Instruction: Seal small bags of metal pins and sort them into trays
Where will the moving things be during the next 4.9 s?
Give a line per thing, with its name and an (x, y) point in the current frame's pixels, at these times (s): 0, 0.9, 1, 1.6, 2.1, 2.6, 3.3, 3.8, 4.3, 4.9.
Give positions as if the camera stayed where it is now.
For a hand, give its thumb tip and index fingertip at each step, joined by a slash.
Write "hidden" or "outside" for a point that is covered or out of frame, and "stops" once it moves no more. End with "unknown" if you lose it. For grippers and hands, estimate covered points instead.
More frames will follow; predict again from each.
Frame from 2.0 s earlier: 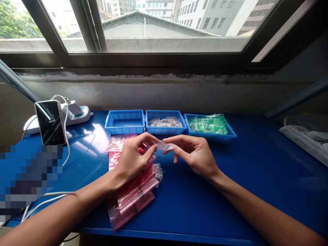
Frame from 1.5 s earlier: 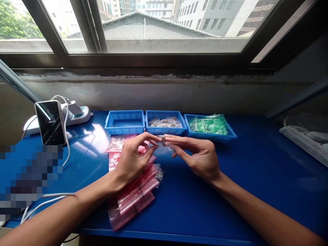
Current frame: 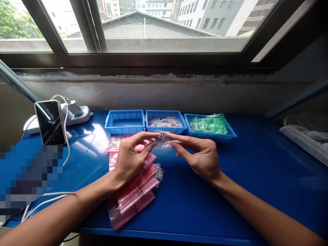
small clear bag of metal pins: (164, 139) (177, 117) (166, 122) hidden hidden hidden hidden hidden hidden hidden
small clear bag of metal pins: (159, 173) (159, 173) (159, 173) (159, 168) (163, 141) (162, 144) (162, 139) (164, 142) (164, 149) (163, 137)
left hand: (158, 142)/(162, 135) (153, 135)/(155, 143) (153, 134)/(156, 144) (154, 136)/(156, 147) (156, 139)/(158, 139) (161, 145)/(161, 151) (158, 142)/(160, 139) (157, 143)/(161, 140) (161, 143)/(156, 153) (159, 142)/(160, 137)
right hand: (170, 145)/(166, 134) (180, 121)/(177, 120) (179, 123)/(174, 119) (161, 175)/(158, 165) (167, 144)/(168, 150) (166, 144)/(164, 149) (169, 146)/(163, 137) (171, 144)/(165, 138) (168, 144)/(171, 155) (170, 142)/(165, 134)

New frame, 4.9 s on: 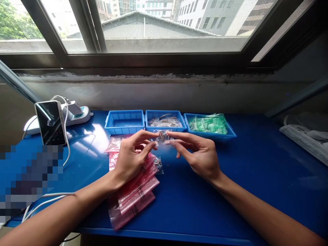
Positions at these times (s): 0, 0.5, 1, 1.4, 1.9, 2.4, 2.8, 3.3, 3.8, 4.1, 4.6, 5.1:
small clear bag of metal pins: (163, 137) (162, 145) (175, 117) hidden hidden hidden hidden hidden hidden hidden hidden hidden
small clear bag of metal pins: (158, 165) (158, 165) (158, 165) (158, 165) (161, 162) (167, 140) (163, 145) (163, 147) (164, 149) (163, 147) (163, 143) (164, 146)
left hand: (159, 143)/(160, 137) (160, 143)/(157, 150) (153, 135)/(156, 141) (153, 137)/(155, 149) (154, 139)/(157, 151) (161, 143)/(159, 140) (162, 147)/(161, 153) (163, 147)/(161, 153) (163, 148)/(162, 154) (164, 147)/(161, 152) (158, 145)/(160, 143) (162, 145)/(158, 151)
right hand: (169, 142)/(165, 134) (167, 146)/(168, 150) (178, 119)/(178, 120) (161, 157)/(157, 150) (163, 160)/(166, 160) (167, 142)/(174, 142) (163, 148)/(166, 149) (163, 153)/(165, 153) (164, 152)/(168, 155) (164, 148)/(163, 149) (168, 148)/(163, 138) (169, 145)/(167, 151)

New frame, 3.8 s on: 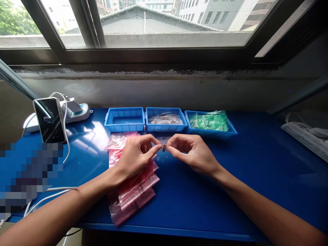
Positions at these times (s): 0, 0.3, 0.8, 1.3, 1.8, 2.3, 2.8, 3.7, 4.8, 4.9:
small clear bag of metal pins: (164, 146) (162, 144) (163, 139) (164, 143) (163, 145) (162, 136) (161, 148) hidden hidden hidden
small clear bag of metal pins: hidden hidden hidden hidden hidden hidden hidden (153, 143) (158, 142) (162, 137)
left hand: (163, 146)/(162, 151) (163, 144)/(161, 149) (158, 143)/(160, 140) (162, 142)/(158, 148) (162, 142)/(158, 149) (159, 140)/(159, 135) (159, 138)/(154, 148) (162, 164)/(170, 169) (153, 135)/(156, 142) (155, 134)/(156, 135)
right hand: (164, 149)/(168, 153) (164, 145)/(163, 146) (168, 145)/(163, 136) (169, 142)/(167, 148) (167, 143)/(169, 152) (170, 141)/(165, 131) (162, 154)/(165, 159) (160, 149)/(157, 148) (164, 144)/(160, 146) (164, 140)/(161, 143)

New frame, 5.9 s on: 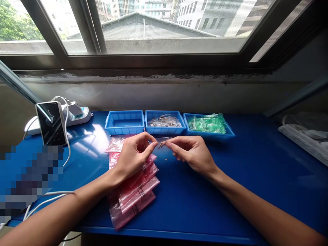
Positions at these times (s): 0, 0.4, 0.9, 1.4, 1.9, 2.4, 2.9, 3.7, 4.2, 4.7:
small clear bag of metal pins: (161, 144) (160, 139) (163, 143) (163, 146) (162, 141) (161, 145) (165, 120) hidden hidden hidden
pink plastic bag of parts: hidden hidden hidden hidden hidden hidden (139, 169) (142, 164) (164, 137) (161, 133)
left hand: (160, 143)/(158, 147) (156, 142)/(159, 139) (160, 142)/(158, 146) (161, 142)/(156, 151) (158, 142)/(160, 141) (161, 143)/(156, 149) (122, 112)/(125, 124) (143, 126)/(145, 140) (156, 134)/(150, 142) (150, 130)/(148, 140)
right hand: (164, 145)/(161, 146) (169, 145)/(163, 134) (167, 145)/(163, 146) (165, 147)/(167, 156) (167, 145)/(161, 138) (164, 150)/(163, 156) (177, 119)/(171, 124) (158, 155)/(156, 157) (176, 129)/(175, 134) (170, 133)/(168, 142)

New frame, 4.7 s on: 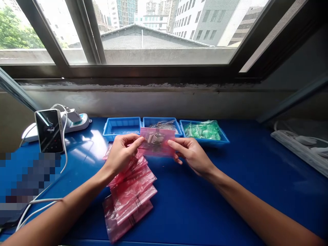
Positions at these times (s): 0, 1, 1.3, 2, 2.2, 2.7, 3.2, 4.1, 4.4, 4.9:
pink plastic bag of parts: (157, 142) (159, 139) (161, 139) (158, 141) (160, 140) (160, 148) (123, 124) stops
pink plastic bag of parts: hidden hidden hidden hidden hidden hidden (130, 156) (132, 156) (146, 151) (158, 141)
left hand: (147, 138)/(145, 148) (141, 141)/(148, 134) (144, 140)/(147, 140) (148, 138)/(146, 148) (143, 139)/(147, 137) (147, 140)/(144, 149) (116, 118)/(115, 122) (145, 152)/(141, 158) (150, 144)/(147, 150) (156, 146)/(150, 149)
right hand: (166, 141)/(165, 149) (172, 144)/(166, 135) (171, 141)/(168, 143) (169, 139)/(168, 148) (170, 142)/(166, 141) (172, 139)/(178, 158) (170, 142)/(172, 161) (157, 158)/(157, 163) (160, 152)/(157, 136) (170, 138)/(169, 145)

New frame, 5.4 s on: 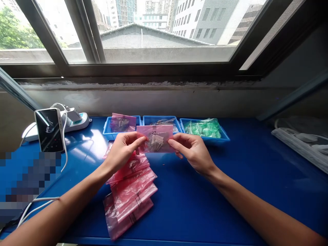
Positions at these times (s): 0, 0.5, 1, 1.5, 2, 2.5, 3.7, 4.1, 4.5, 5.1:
pink plastic bag of parts: (155, 139) (157, 137) (159, 138) (157, 143) (157, 135) (151, 141) (126, 126) stops
pink plastic bag of parts: (130, 169) (130, 169) (130, 169) (130, 169) (130, 169) (130, 169) (130, 169) (146, 154) (155, 143) (154, 141)
left hand: (150, 137)/(148, 145) (147, 137)/(148, 141) (138, 137)/(148, 131) (148, 137)/(137, 150) (138, 138)/(147, 130) (139, 130)/(135, 142) (137, 130)/(136, 129) (142, 135)/(146, 149) (151, 139)/(146, 147) (149, 137)/(135, 149)
right hand: (167, 140)/(169, 146) (169, 139)/(166, 139) (173, 140)/(169, 137) (169, 137)/(175, 152) (172, 139)/(167, 131) (168, 139)/(173, 157) (152, 165)/(141, 159) (162, 145)/(163, 150) (168, 138)/(166, 143) (168, 136)/(170, 148)

